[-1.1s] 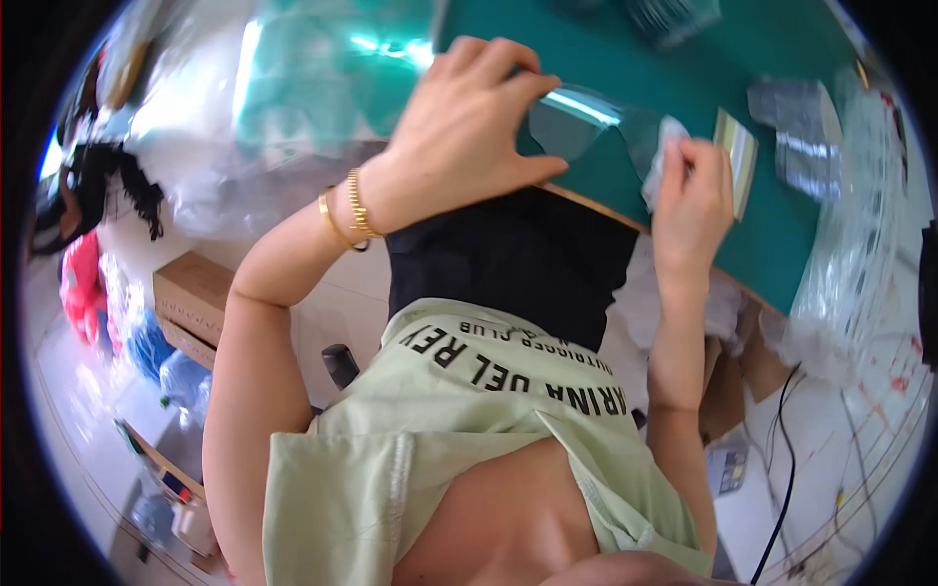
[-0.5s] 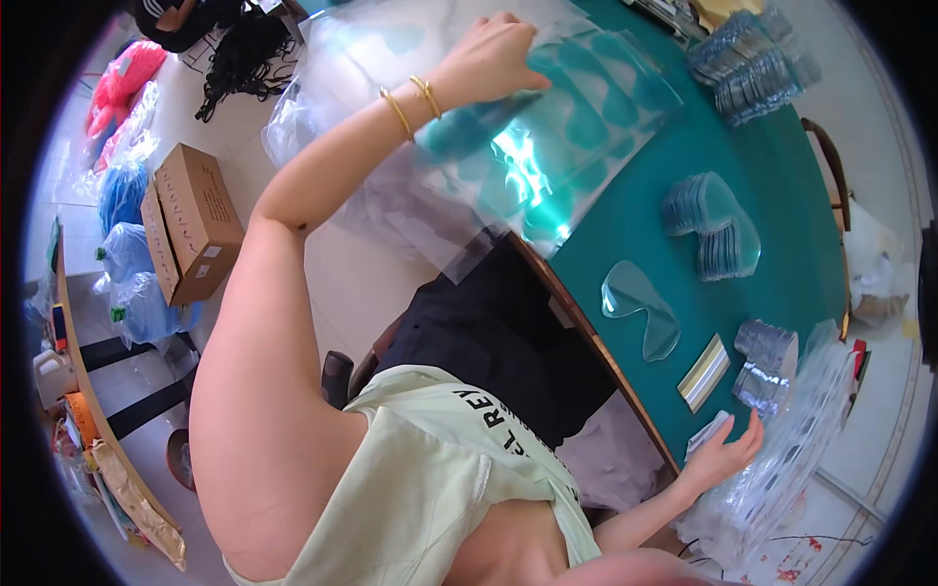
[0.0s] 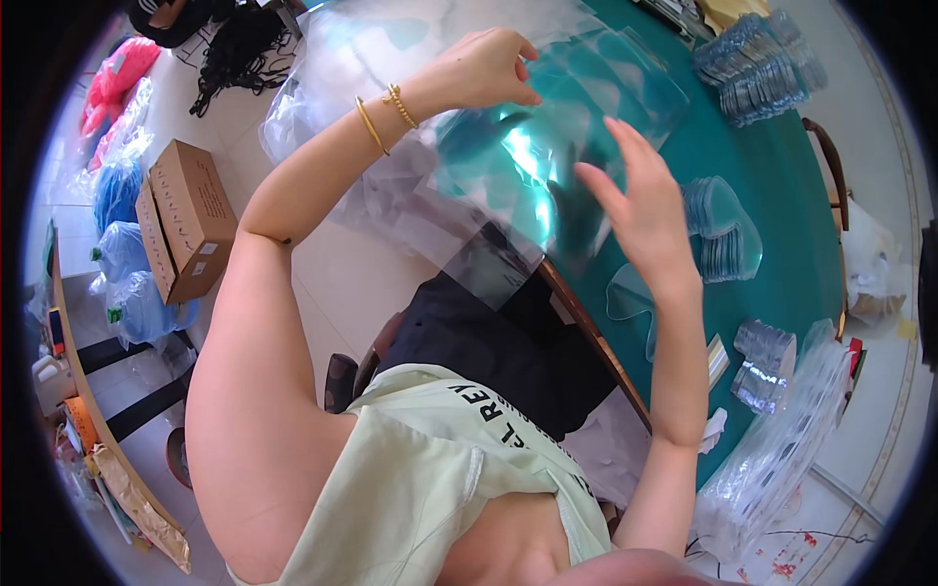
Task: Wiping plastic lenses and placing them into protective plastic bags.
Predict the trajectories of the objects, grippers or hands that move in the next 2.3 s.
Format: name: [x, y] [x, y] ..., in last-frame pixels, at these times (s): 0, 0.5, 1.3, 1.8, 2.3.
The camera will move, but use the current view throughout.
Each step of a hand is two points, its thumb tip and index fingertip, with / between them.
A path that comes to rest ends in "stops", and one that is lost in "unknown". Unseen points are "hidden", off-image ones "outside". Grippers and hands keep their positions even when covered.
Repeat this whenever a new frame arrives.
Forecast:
thin lens-shaped protective film: hidden [543, 109] hidden hidden [660, 330]
large clear plastic sheet: [550, 146] [547, 140] [550, 159] [607, 220] [607, 220]
left hand: [534, 103]/[524, 65] [520, 85]/[518, 81] [494, 68]/[510, 33] [641, 245]/[665, 249] [639, 299]/[640, 288]
right hand: [595, 170]/[619, 129] [553, 146]/[577, 111] [777, 135]/[772, 130] [729, 329]/[750, 315] [692, 366]/[681, 365]

